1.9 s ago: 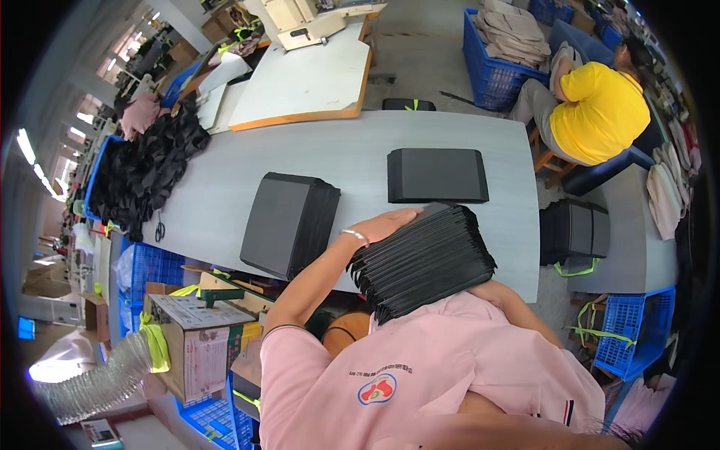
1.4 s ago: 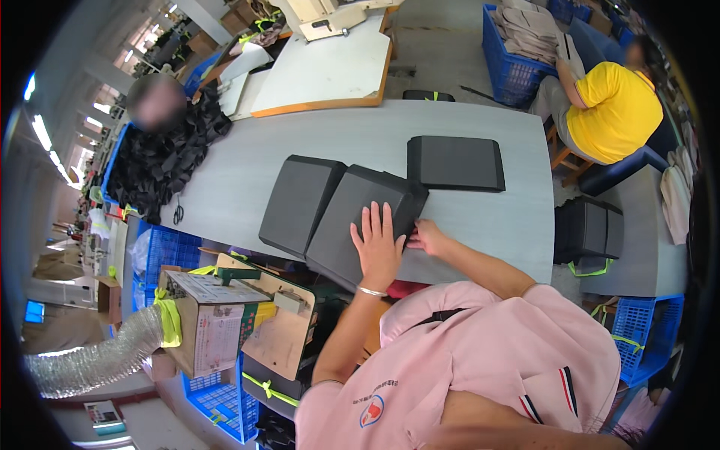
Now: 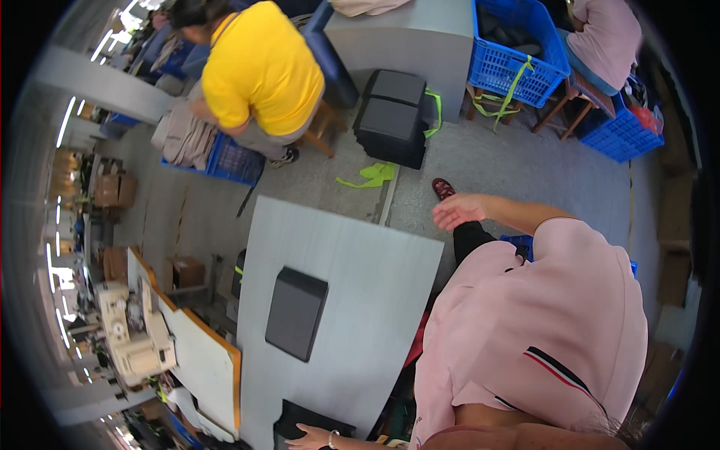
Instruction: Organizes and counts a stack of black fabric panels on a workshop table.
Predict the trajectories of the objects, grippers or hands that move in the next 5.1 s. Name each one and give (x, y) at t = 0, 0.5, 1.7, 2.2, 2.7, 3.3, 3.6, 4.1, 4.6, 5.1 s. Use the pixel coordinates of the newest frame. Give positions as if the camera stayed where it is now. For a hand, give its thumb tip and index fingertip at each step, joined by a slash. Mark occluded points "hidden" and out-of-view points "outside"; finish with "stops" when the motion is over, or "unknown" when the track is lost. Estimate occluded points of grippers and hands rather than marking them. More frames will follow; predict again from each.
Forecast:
stack of black fabric panels: (389, 130) (389, 130) (388, 124) (394, 133) (391, 124) (386, 321) (369, 326) (366, 315) (363, 305) (353, 314)
left hand: (293, 426)/(280, 442) (372, 150)/(369, 158) (468, 86)/(480, 86) (399, 138)/(407, 134) (375, 169)/(382, 155) (419, 358)/(421, 345) (401, 353)/(408, 342) (400, 334)/(411, 327) (375, 386)/(376, 358) (283, 348)/(295, 322)
right hand: (437, 208)/(433, 216) (419, 135)/(421, 135) (397, 130)/(397, 116) (411, 125)/(412, 114) (422, 77)/(406, 70) (343, 286)/(350, 285) (325, 305)/(336, 297) (316, 304)/(328, 288) (302, 283)/(304, 274) (298, 262)/(308, 258)

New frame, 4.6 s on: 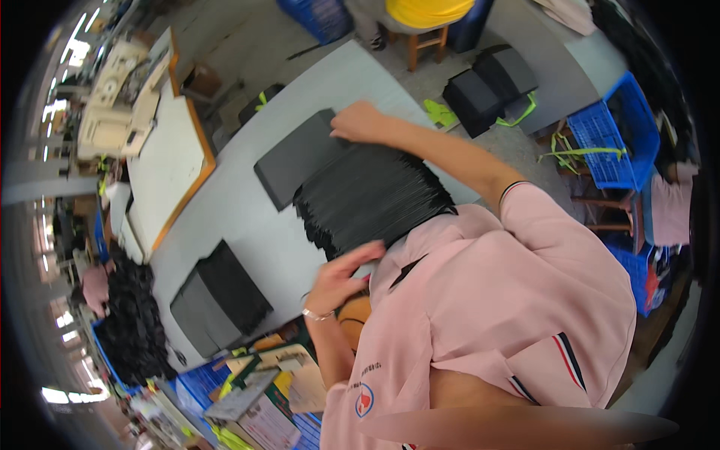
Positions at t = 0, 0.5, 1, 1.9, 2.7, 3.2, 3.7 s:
stack of black fabric panels: (371, 197) (360, 198) (357, 203) (378, 202) stops
left hand: (357, 273)/(371, 247) (275, 184)/(301, 167) (295, 197)/(286, 184) (365, 178)/(337, 153) unknown
right hand: (335, 137)/(342, 131) (352, 113)/(357, 120) (337, 149)/(343, 126) (432, 196)/(424, 164) (456, 220)/(444, 209) (456, 225)/(447, 217) (451, 228)/(443, 221)

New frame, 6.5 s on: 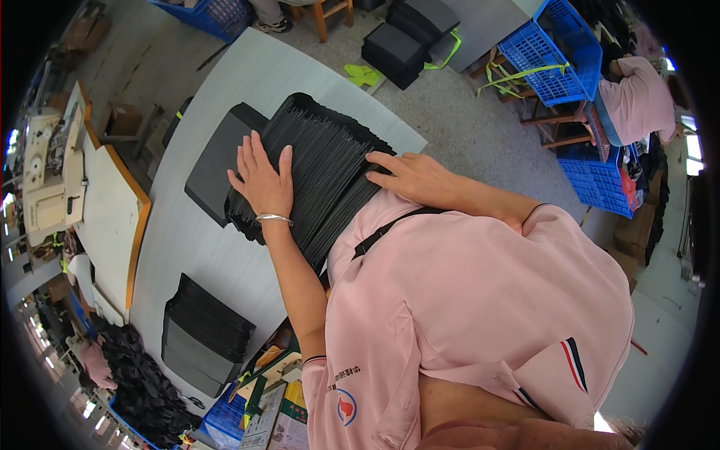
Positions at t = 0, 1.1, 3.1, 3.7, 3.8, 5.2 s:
right hand: (395, 185)/(373, 176) (384, 181)/(360, 166) (382, 177)/(366, 168) (382, 174)/(348, 152) (381, 174)/(349, 152) (357, 194)/(341, 149)

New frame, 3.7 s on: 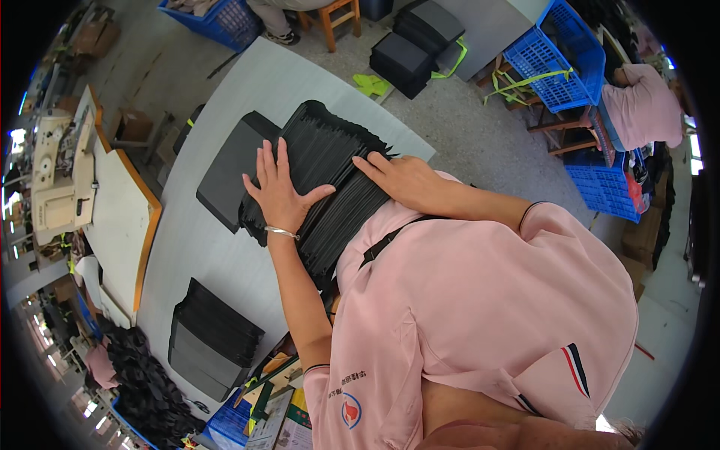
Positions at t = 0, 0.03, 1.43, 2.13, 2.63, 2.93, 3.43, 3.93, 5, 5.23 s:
left hand: (336, 191)/(281, 141) (335, 190)/(281, 141) (330, 182)/(280, 140) (331, 182)/(280, 140) (325, 175)/(279, 140) (323, 172)/(280, 139) unknown
right hand: (391, 182)/(359, 160) (391, 182)/(359, 160) (367, 202)/(352, 157) (365, 196)/(364, 170) (364, 195)/(361, 169) (356, 191)/(342, 146) (358, 190)/(349, 153) (359, 186)/(360, 164) (351, 184)/(350, 158) (352, 182)/(353, 162)

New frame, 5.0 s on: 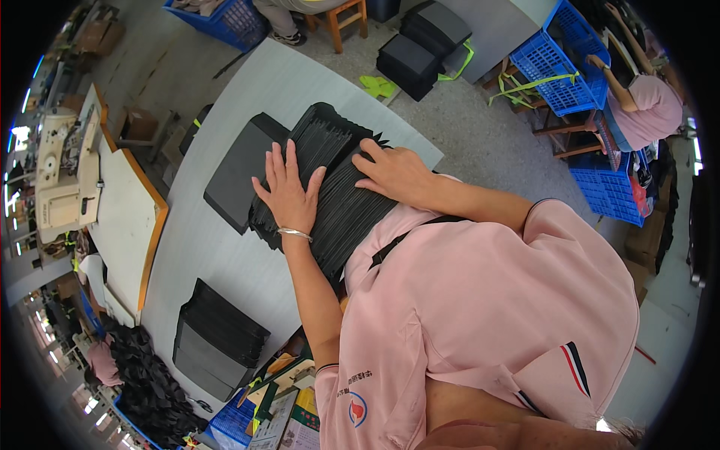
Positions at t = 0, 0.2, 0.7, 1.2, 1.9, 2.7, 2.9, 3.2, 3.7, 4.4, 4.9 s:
right hand: (361, 187)/(360, 162) (361, 185)/(363, 165) (357, 186)/(344, 150) (355, 185)/(350, 156) (350, 187)/(342, 157) (343, 180)/(345, 158) (343, 180)/(347, 159) (339, 181)/(329, 141) (339, 179)/(338, 150) (338, 177)/(340, 153) (334, 179)/(322, 139)

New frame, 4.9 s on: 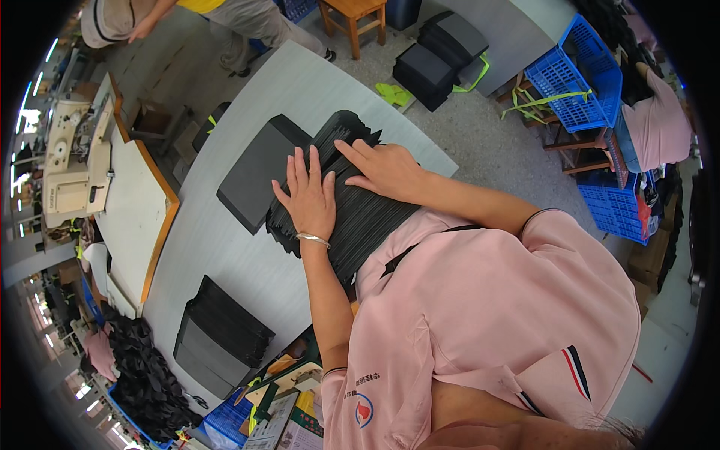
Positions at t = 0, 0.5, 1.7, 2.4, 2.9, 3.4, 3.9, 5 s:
stack of black fabric panels: (344, 197) (345, 198) (348, 214) (358, 206) (359, 236) (248, 321) (238, 305) hidden
thin batch of black fabric panels: (312, 163) (311, 164) (228, 144) (263, 169) stops
left hand: (328, 174)/(312, 149) (331, 175)/(312, 149) (240, 177)/(223, 152) (317, 181)/(319, 174) (310, 245)/(313, 234) (260, 331)/(242, 328) (263, 307)/(239, 306) (421, 53)/(426, 62)
right hand: (351, 185)/(342, 144) (347, 184)/(341, 142) (351, 180)/(355, 153) (384, 145)/(381, 125) (416, 221)/(405, 213) (279, 281)/(278, 290) (283, 311)/(281, 291) (467, 54)/(470, 52)

